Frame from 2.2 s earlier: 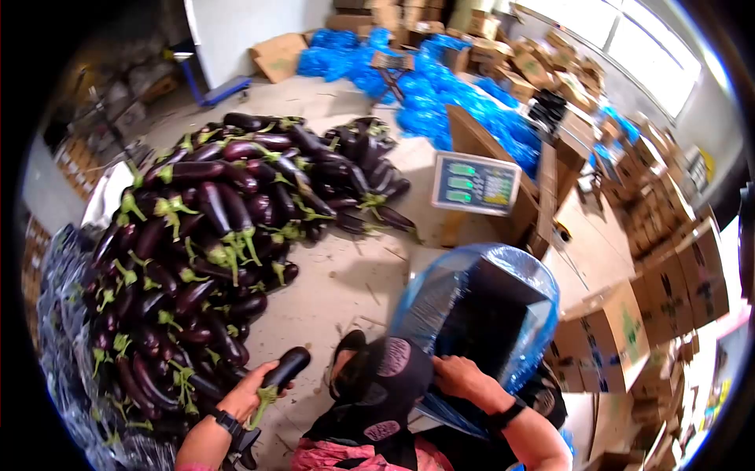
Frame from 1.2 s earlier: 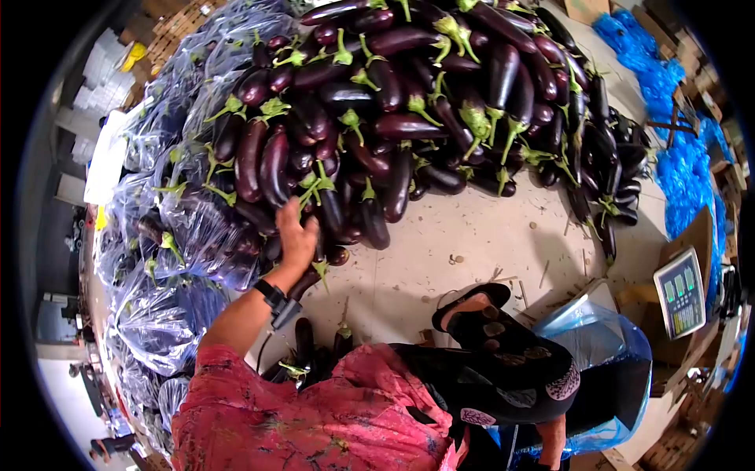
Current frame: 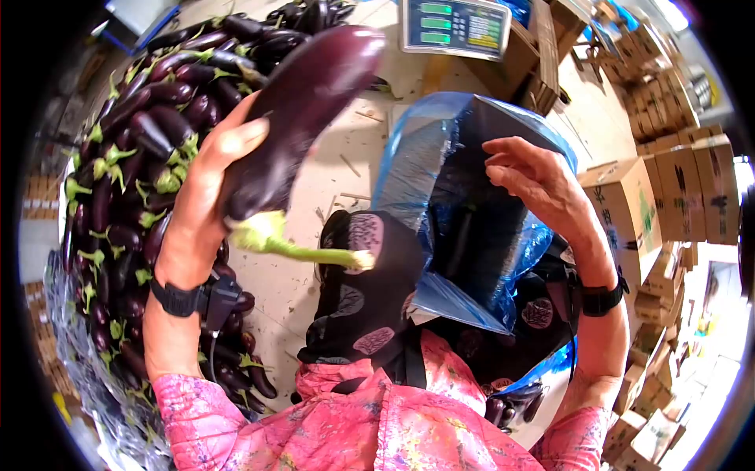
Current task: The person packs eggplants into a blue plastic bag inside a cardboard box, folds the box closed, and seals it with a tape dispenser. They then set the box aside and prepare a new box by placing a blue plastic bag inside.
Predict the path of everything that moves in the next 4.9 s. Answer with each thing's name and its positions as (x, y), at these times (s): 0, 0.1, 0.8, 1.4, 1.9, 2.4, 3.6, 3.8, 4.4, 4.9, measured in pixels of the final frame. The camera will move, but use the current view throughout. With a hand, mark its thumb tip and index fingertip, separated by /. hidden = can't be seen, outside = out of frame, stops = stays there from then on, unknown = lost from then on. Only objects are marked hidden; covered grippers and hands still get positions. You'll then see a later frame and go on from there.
curved purple eggplant: (297, 115) (389, 115) (448, 178) (454, 193) (445, 206) (443, 207) (300, 130) (260, 246) (276, 290) (276, 290)
slender dark eggplant: hidden hidden hidden hidden hidden hidden hidden (196, 326) (187, 330) (215, 261)
left hand: (259, 121)/(295, 91) (383, 102)/(398, 81) (483, 186)/(479, 170) (482, 185)/(473, 178) (467, 199)/(458, 179) (467, 203)/(464, 187) (292, 157)/(289, 132) (264, 259)/(258, 256) (209, 323)/(199, 337) (239, 275)/(219, 256)
right hand: (493, 171)/(489, 152) (509, 171)/(506, 154) (543, 175)/(535, 165) (536, 179)/(527, 172) (535, 181)/(527, 175) (525, 190)/(519, 182) (506, 196)/(504, 185) (454, 236)/(444, 224) (426, 192)/(423, 209) (437, 175)/(443, 185)

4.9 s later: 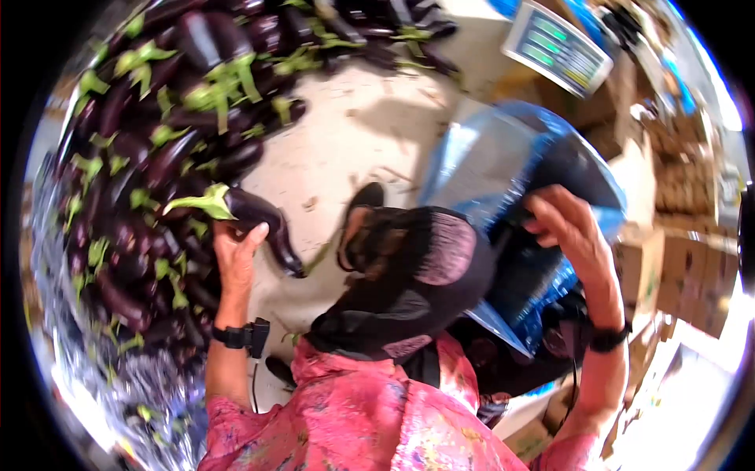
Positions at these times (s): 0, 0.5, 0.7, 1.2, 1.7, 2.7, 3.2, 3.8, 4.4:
slender dark eggplant: (250, 210) (581, 238) (540, 230) hidden hidden hidden hidden hidden hidden
dark long-stemmed eggplant: (115, 230) (115, 230) (115, 230) (115, 230) (115, 230) (105, 228) (212, 231) (197, 286) (197, 286)
plump purple eggplant: (120, 299) (120, 299) (120, 299) (120, 299) (120, 299) (120, 299) (120, 299) (130, 283) (187, 275)
left hand: (264, 229)/(243, 200) (520, 158)/(541, 132) (421, 161)/(424, 148) (413, 198)/(414, 186) (279, 257)/(278, 252) (128, 217)/(105, 243) (227, 239)/(211, 239) (108, 296)/(115, 307) (154, 295)/(170, 260)
right hand: (539, 200)/(531, 208) (579, 208)/(564, 210) (534, 199)/(537, 209) (492, 211)/(489, 207) (490, 229)/(493, 225) (472, 215)/(476, 210) (473, 211)/(475, 206) (488, 207)/(489, 203) (466, 228)/(466, 210)

